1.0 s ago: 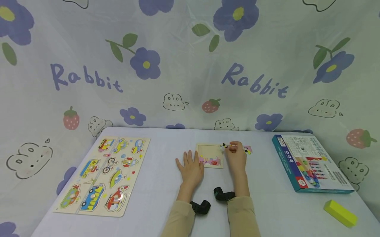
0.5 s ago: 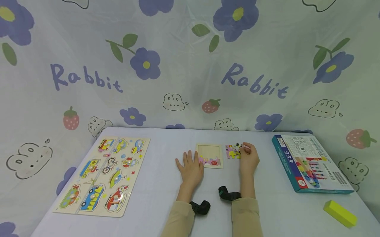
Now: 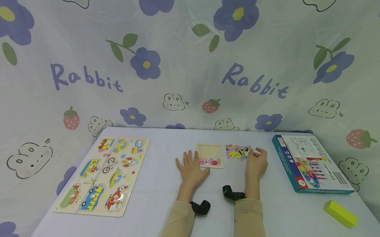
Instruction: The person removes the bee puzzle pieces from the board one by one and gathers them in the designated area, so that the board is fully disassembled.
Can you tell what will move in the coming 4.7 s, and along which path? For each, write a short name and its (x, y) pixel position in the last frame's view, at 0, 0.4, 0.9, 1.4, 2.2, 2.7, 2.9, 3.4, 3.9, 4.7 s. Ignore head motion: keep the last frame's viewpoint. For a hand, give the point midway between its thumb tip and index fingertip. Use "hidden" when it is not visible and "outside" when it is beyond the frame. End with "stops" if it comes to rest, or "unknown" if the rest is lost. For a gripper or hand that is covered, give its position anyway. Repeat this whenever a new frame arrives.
pink corner puzzle piece: (202, 161) (202, 161) (202, 161) (202, 161) (202, 161) (203, 160) (203, 160) (202, 160) (202, 160) (219, 154)
right hand: (253, 151) (253, 154) (254, 154) (252, 152) (203, 155) (199, 161) (199, 161) (198, 160) (200, 158) (216, 152)

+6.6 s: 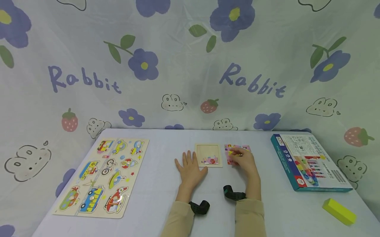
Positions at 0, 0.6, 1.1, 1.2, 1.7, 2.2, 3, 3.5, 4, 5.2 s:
pink floral edge puzzle piece: (208, 161) (208, 161) (208, 161) (208, 161) (208, 159) (215, 155) (240, 154) (241, 160) (240, 161) hidden
right hand: (228, 154) (215, 155) (207, 161) (206, 162) (206, 162) (213, 153) (240, 153) (242, 159) (242, 160) (218, 156)

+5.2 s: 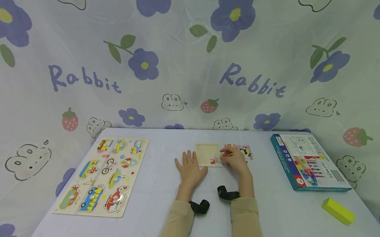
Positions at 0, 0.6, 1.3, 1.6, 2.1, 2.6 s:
pink corner puzzle piece with red flower: (214, 160) (215, 160) (214, 160) (215, 159) (224, 155) (248, 157)
right hand: (218, 156) (211, 162) (211, 162) (212, 161) (220, 152) (248, 152)

